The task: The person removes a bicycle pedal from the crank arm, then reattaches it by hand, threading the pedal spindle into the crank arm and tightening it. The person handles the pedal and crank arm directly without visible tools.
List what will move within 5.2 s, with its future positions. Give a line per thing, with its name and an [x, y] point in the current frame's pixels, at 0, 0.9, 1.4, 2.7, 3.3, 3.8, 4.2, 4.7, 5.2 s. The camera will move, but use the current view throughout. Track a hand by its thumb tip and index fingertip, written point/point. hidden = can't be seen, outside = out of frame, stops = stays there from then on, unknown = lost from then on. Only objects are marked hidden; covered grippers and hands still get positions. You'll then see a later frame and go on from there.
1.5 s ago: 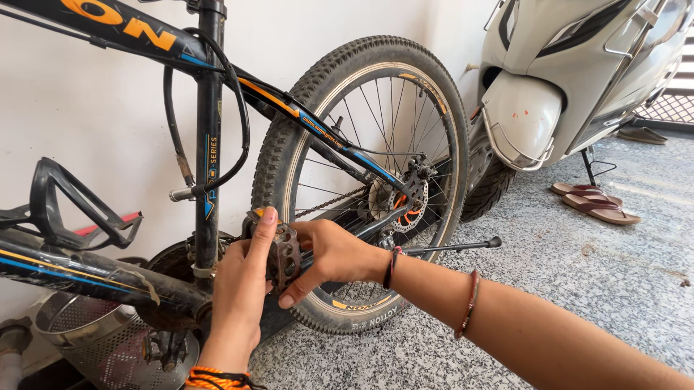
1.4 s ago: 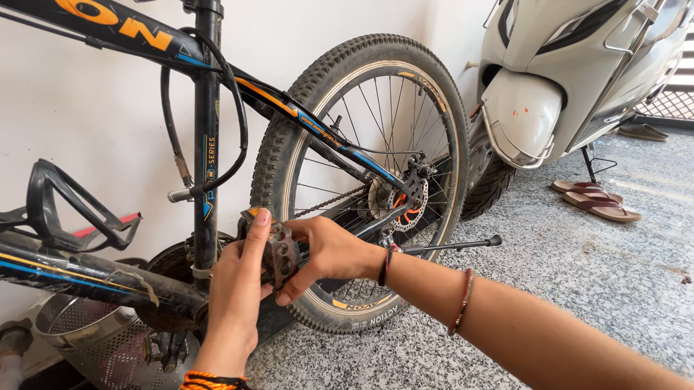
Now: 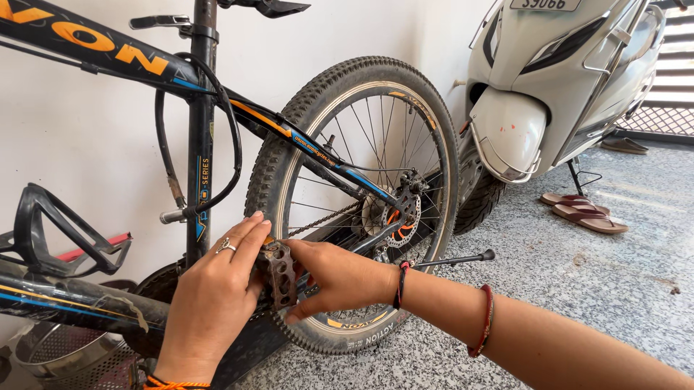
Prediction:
black bicycle pedal with orange reflector: [278, 274] [272, 272] [271, 271] [277, 272] [276, 271] [275, 272] [277, 277] [288, 272] [300, 266]
left hand: [248, 273]/[265, 222] [260, 279]/[257, 223] [246, 250]/[247, 229] [253, 248]/[262, 230] [243, 248]/[239, 247] [241, 252]/[236, 244] [253, 251]/[248, 249] [271, 269]/[270, 257] [280, 267]/[281, 257]
right hand: [293, 329]/[277, 253] [290, 305]/[262, 237] [287, 250]/[270, 251] [285, 266]/[280, 249] [283, 267]/[277, 249] [285, 266]/[271, 251] [285, 267]/[273, 252] [305, 264]/[296, 251] [313, 260]/[306, 250]

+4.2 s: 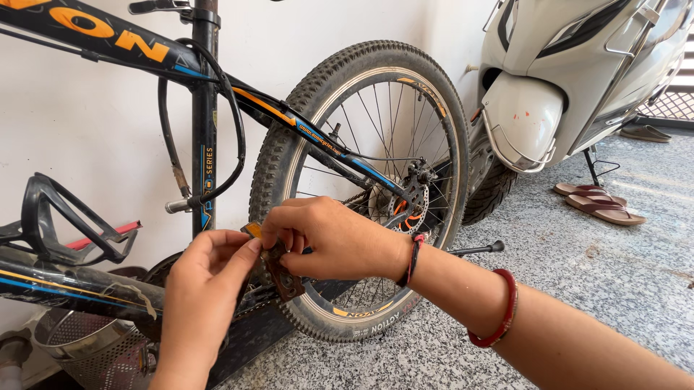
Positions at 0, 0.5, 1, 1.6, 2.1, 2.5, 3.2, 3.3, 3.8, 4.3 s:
black bicycle pedal with orange reflector: [279, 268] [290, 263] [302, 257] [306, 262] [298, 257] stops
left hand: [254, 241]/[250, 239] [272, 260]/[271, 248] [282, 258]/[282, 248] [275, 246]/[285, 247] [264, 244]/[255, 242] [288, 232]/[262, 231] [281, 237]/[258, 231] [278, 238]/[257, 234] [280, 241]/[259, 237] [271, 250]/[250, 240]
right hand: [287, 257]/[274, 242] [308, 255]/[298, 241] [316, 251]/[308, 240] [319, 250]/[311, 245] [324, 243]/[315, 236] [322, 239]/[308, 253] [321, 249]/[308, 247] [322, 247]/[308, 246] [318, 240]/[312, 245] [315, 230]/[309, 236]

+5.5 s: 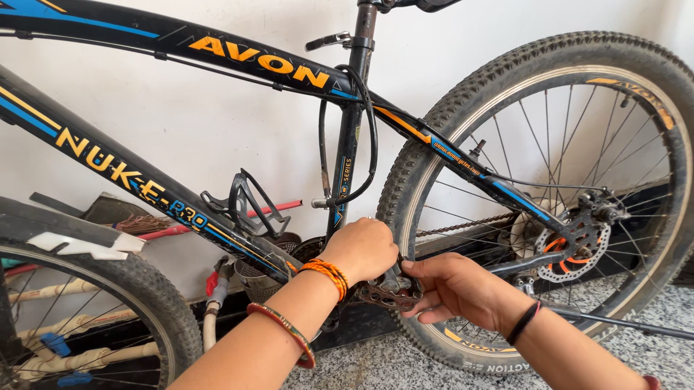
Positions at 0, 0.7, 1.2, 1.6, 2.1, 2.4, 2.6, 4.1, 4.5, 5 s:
black bicycle pedal with orange reflector: [393, 285] [393, 286] [396, 284] [397, 288] [407, 281] stops
left hand: [391, 247]/[378, 256] [385, 250]/[391, 249] [387, 245]/[385, 253] [399, 245]/[388, 250] [401, 246]/[387, 254] [401, 245]/[387, 256] [397, 237]/[390, 254] [393, 225]/[388, 249] [391, 226]/[388, 252] [397, 225]/[388, 254]
right hand: [406, 262]/[404, 283] [407, 257]/[396, 275] [412, 259]/[409, 270] [395, 321]/[396, 246] [403, 313]/[394, 246] [402, 316]/[396, 245] [408, 299]/[401, 245] [407, 240]/[390, 248] [401, 237]/[383, 258] [403, 241]/[382, 255]

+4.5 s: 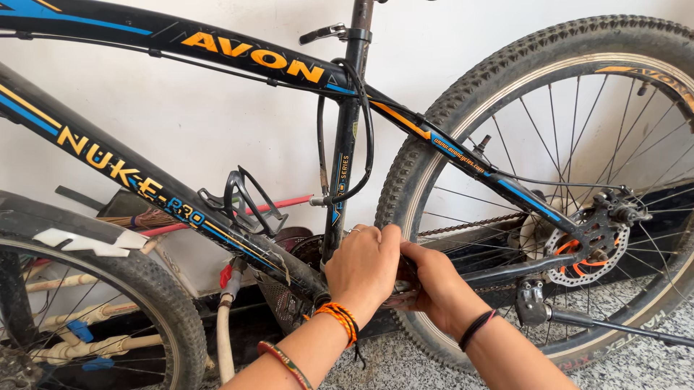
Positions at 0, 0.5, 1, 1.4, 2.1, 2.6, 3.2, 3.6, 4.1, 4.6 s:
black bicycle pedal with orange reflector: [403, 277] [404, 282] [404, 281] [403, 288] [401, 289] [401, 291] [401, 290] [404, 288] [409, 281] [409, 270]
left hand: [386, 230]/[385, 255] [392, 228]/[386, 256] [395, 229]/[386, 257] [420, 229]/[387, 262] [415, 227]/[380, 253] [403, 222]/[391, 266] [398, 229]/[389, 253] [392, 231]/[387, 250] [396, 239]/[387, 251] [390, 228]/[389, 247]
right hand: [400, 239]/[381, 260] [402, 244]/[381, 257] [402, 245]/[380, 255] [410, 250]/[390, 274] [406, 247]/[409, 269] [419, 250]/[407, 273] [405, 252]/[398, 275] [421, 239]/[398, 264] [450, 252]/[399, 247] [453, 237]/[400, 237]

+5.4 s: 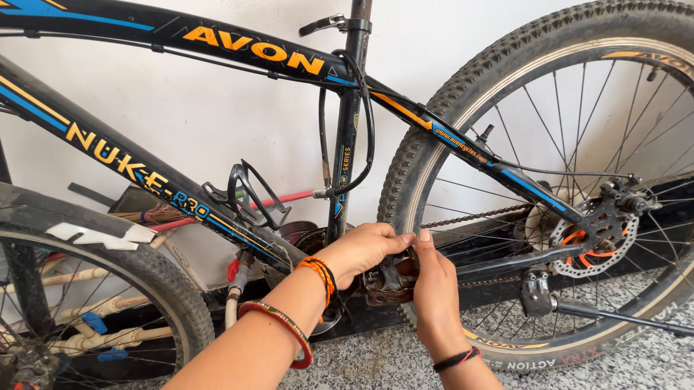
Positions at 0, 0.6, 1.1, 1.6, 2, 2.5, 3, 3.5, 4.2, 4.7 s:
black bicycle pedal with orange reflector: [396, 275] [398, 277] [406, 274] [409, 272] [409, 269] [414, 269] [424, 262] [427, 260] [426, 259] [448, 251]
left hand: [412, 237]/[400, 254] [393, 229]/[393, 248] [413, 232]/[397, 240] [389, 227]/[396, 241] [395, 223]/[398, 241] [367, 245]/[368, 257] [368, 257]/[378, 266] [368, 266]/[376, 263] [350, 260]/[358, 263] [269, 281]/[269, 281]
right hand: [427, 232]/[399, 255] [436, 226]/[403, 245] [430, 215]/[396, 236] [445, 223]/[399, 235] [438, 216]/[398, 233] [431, 230]/[431, 246] [420, 234]/[426, 254] [418, 238]/[424, 244] [413, 233]/[422, 223] [281, 289]/[288, 261]

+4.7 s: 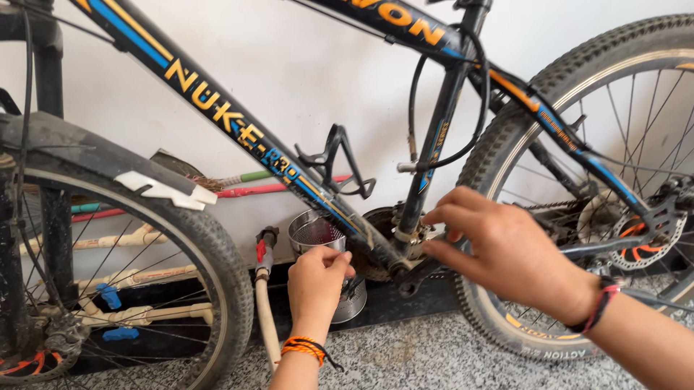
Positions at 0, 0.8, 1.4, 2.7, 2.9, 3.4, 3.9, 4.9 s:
black bicycle pedal with orange reflector: [511, 244] [553, 231] stops
black bicycle pedal with orange reflector: [349, 287] [349, 287] [349, 287] [335, 278] [337, 277] [343, 277] [341, 269] [342, 269]
left hand: [347, 257]/[341, 258] [308, 298]/[305, 290] [314, 297]/[313, 286] [326, 296]/[328, 287] [326, 295]/[330, 284] [324, 295]/[324, 283] [337, 278]/[334, 274] [338, 270]/[335, 270]
right hand: [427, 248]/[427, 223] [364, 325]/[380, 292] [360, 322]/[357, 298] [364, 307]/[364, 287] [362, 312]/[366, 294] [355, 301]/[358, 289] [346, 294]/[347, 279] [344, 299]/[348, 292]

